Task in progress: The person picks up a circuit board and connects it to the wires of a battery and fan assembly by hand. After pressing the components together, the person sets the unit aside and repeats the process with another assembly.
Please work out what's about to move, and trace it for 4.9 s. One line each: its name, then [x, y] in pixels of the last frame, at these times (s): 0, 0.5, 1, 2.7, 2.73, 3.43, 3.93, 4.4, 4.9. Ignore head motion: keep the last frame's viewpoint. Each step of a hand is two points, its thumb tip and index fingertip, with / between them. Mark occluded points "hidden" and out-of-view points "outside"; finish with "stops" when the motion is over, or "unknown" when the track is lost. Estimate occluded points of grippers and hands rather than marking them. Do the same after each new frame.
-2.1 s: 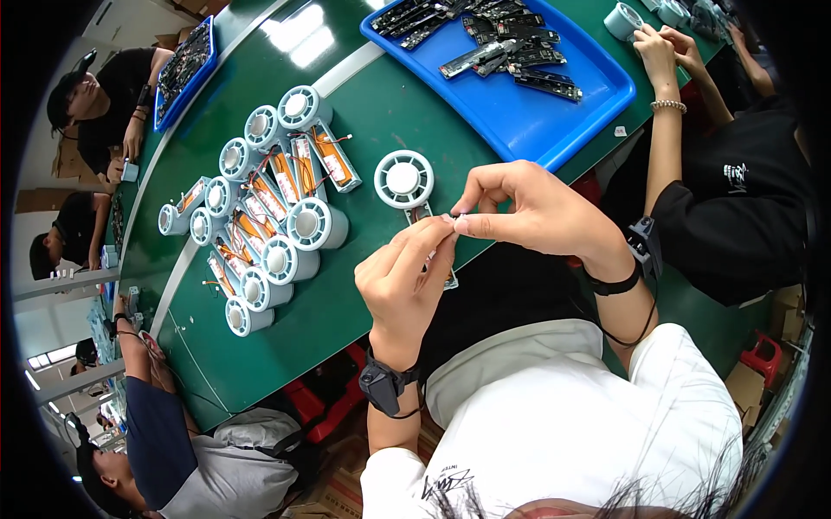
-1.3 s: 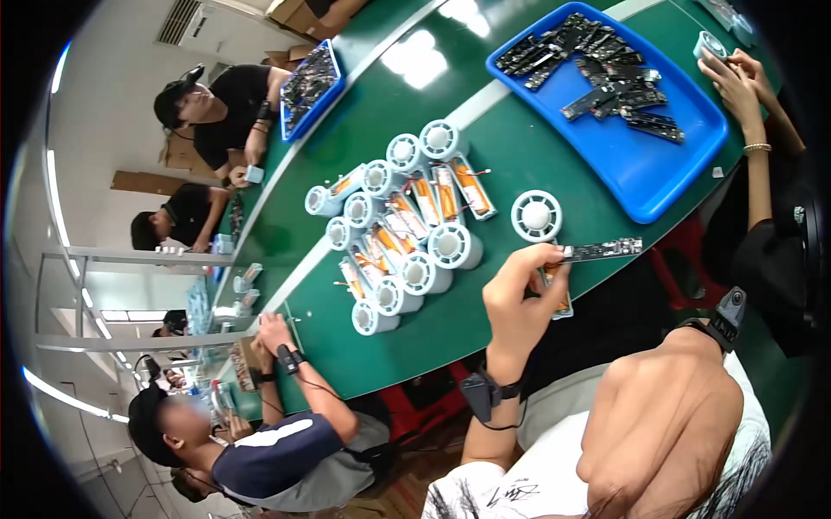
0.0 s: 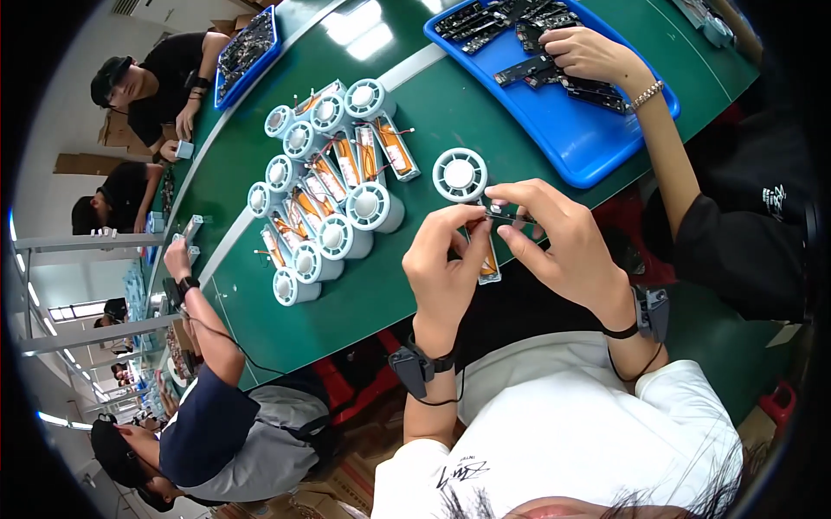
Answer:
light blue fan assembly with battery: [469, 200] [469, 200] [469, 200] [469, 200] [469, 200] [469, 200] [469, 200] [468, 213] [455, 186]
narrow black circuit board: [509, 217] [514, 214] [548, 202] [512, 231] [511, 233] [485, 224] [487, 228] [491, 218] [483, 175]
left hand: [487, 225]/[477, 213] [472, 224]/[471, 211] [493, 217]/[487, 214] [479, 235]/[479, 212] [478, 233]/[477, 211] [462, 240]/[469, 213] [468, 237]/[474, 214] [463, 227]/[466, 202] [457, 228]/[440, 200]
right hand: [515, 226]/[502, 193] [512, 219]/[501, 195] [543, 206]/[530, 185] [506, 237]/[514, 213] [504, 237]/[513, 214] [485, 250]/[492, 221] [487, 256]/[498, 211] [494, 251]/[497, 204] [482, 201]/[492, 168]

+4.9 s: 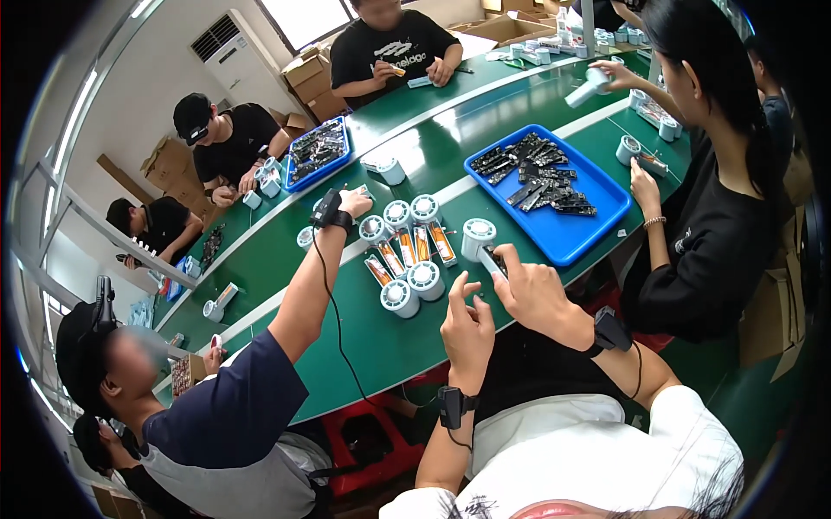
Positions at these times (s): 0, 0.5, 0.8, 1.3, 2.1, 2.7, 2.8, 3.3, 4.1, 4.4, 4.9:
light blue fan assembly with battery: [486, 249] [444, 142] [444, 139] [501, 117] [501, 117] [501, 117] [501, 117] hidden hidden hidden hidden
narrow black circuit board: [496, 261] [483, 215] [475, 190] [463, 155] [463, 155] hidden hidden hidden hidden hidden hidden
light blue fan assembly with battery: [432, 226] [432, 226] [432, 226] [438, 227] [484, 267] stops
narrow black circuit board: hidden hidden hidden hidden hidden [564, 200] [561, 204] [517, 272] [525, 281] [526, 284] [511, 281]
left hand: [476, 300]/[466, 277] [477, 297]/[472, 277] [473, 300]/[473, 282] [471, 314]/[480, 294] [500, 301]/[492, 286] [496, 302]/[479, 276] [495, 297]/[483, 274] [499, 285]/[497, 276] [496, 282]/[496, 276] stops
right hand: [496, 278]/[503, 254] [445, 162]/[450, 145] [441, 171]/[445, 159] [418, 229]/[416, 200] [568, 214]/[565, 198] [567, 200]/[571, 197] [562, 203]/[566, 200] [519, 272]/[519, 261] [509, 297]/[512, 275] [511, 298]/[513, 280] [509, 285]/[512, 284]

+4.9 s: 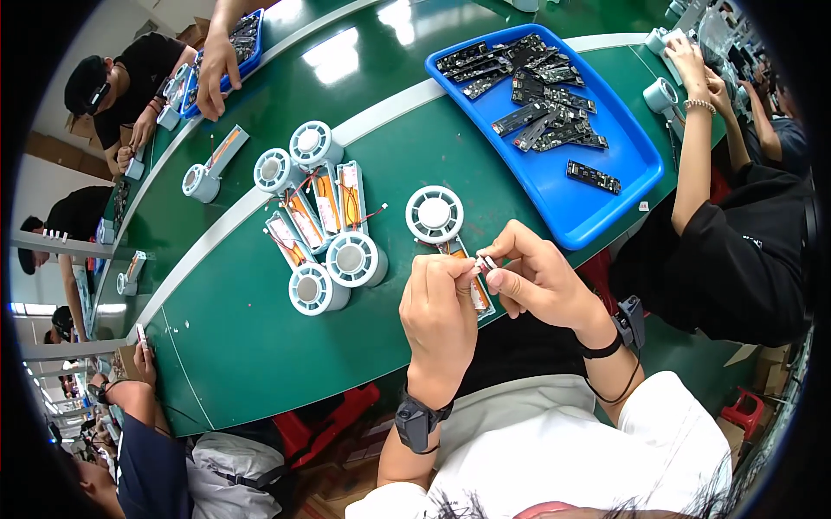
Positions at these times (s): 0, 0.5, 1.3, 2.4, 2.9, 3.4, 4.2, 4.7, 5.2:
narrow black circuit board: [488, 265] [486, 267] [476, 264] [488, 252] [503, 263] [494, 274] [484, 229] stops
left hand: [467, 266]/[464, 266] [470, 267]/[465, 266] [465, 267]/[466, 257] [472, 269]/[467, 258] [471, 269]/[461, 261] [481, 272]/[474, 268] [448, 259]/[428, 254] [461, 258]/[457, 245] [454, 250]/[450, 244]
right hand: [486, 275]/[489, 265] [487, 271]/[490, 267] [482, 263]/[491, 269] [489, 265]/[485, 240] [487, 285]/[487, 253] [494, 290]/[484, 268] [486, 231]/[477, 226] [492, 233]/[485, 226] [481, 234]/[484, 217]

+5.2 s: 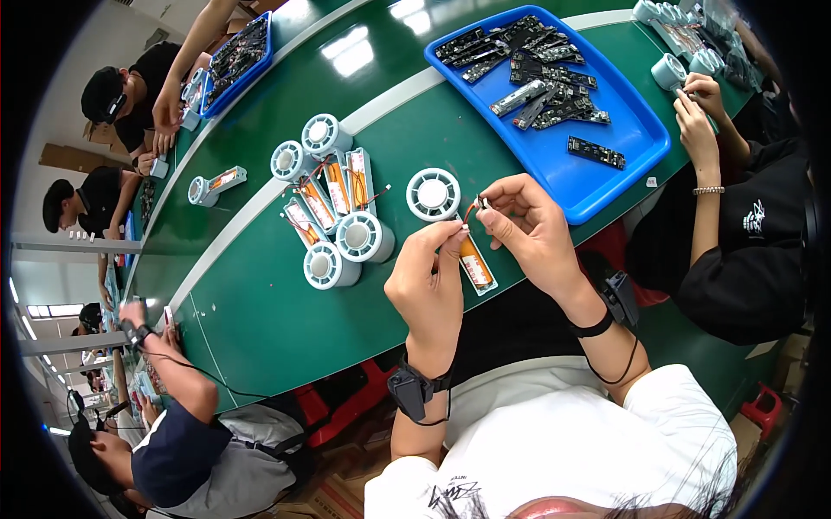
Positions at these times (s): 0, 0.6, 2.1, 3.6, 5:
narrow black circuit board: [484, 205] [473, 219] [481, 250] [495, 271] [461, 260]
left hand: [455, 228]/[450, 222] [455, 227]/[455, 222] [452, 232]/[449, 226] [447, 247]/[444, 226] [437, 256]/[445, 233]
right hand: [480, 213]/[484, 196] [467, 236]/[480, 216] [468, 224]/[481, 220] [466, 248]/[483, 228] [451, 247]/[473, 224]

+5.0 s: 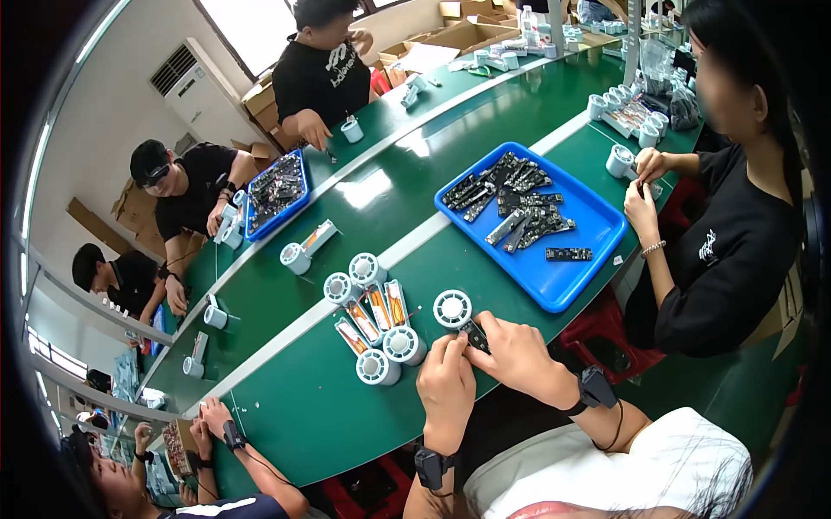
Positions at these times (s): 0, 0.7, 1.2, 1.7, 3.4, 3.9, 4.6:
light blue fan assembly with battery: [464, 323] [379, 188] [393, 176] [489, 139] stops
narrow black circuit board: [476, 337] [387, 201] [440, 174] [493, 149] stops
narrow black circuit board: [569, 254] [569, 254] [569, 254] hidden [508, 325] stops
left hand: [459, 352]/[463, 333] [460, 348]/[460, 331] [460, 350]/[461, 340] [463, 349]/[464, 335] [454, 340]/[469, 312] [467, 334]/[466, 323] [471, 335]/[473, 325]
right hand: [469, 344]/[484, 324] [387, 223]/[411, 223] [378, 195]/[394, 195] [450, 137]/[459, 136] [482, 340]/[486, 321] stops

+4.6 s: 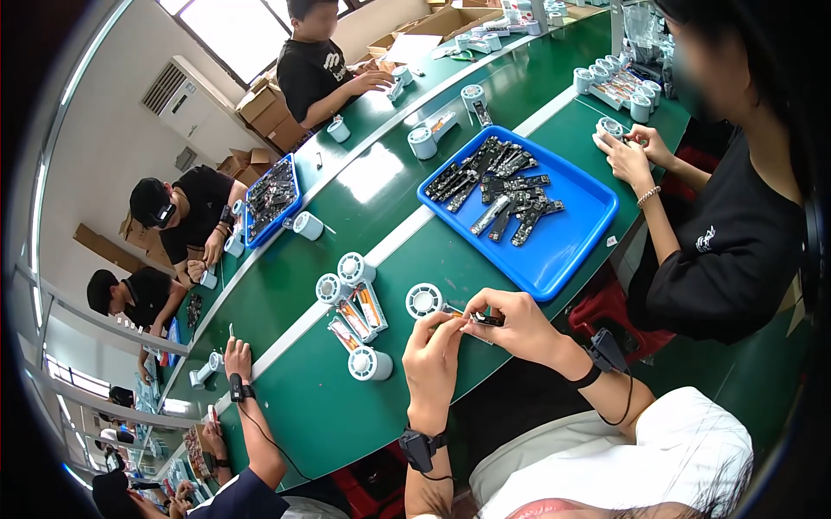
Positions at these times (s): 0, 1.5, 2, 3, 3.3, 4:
right hand: [465, 328]/[472, 314] [471, 330]/[475, 323] [469, 334]/[477, 331] [479, 319]/[471, 318] [477, 319]/[472, 302] [479, 326]/[471, 306]

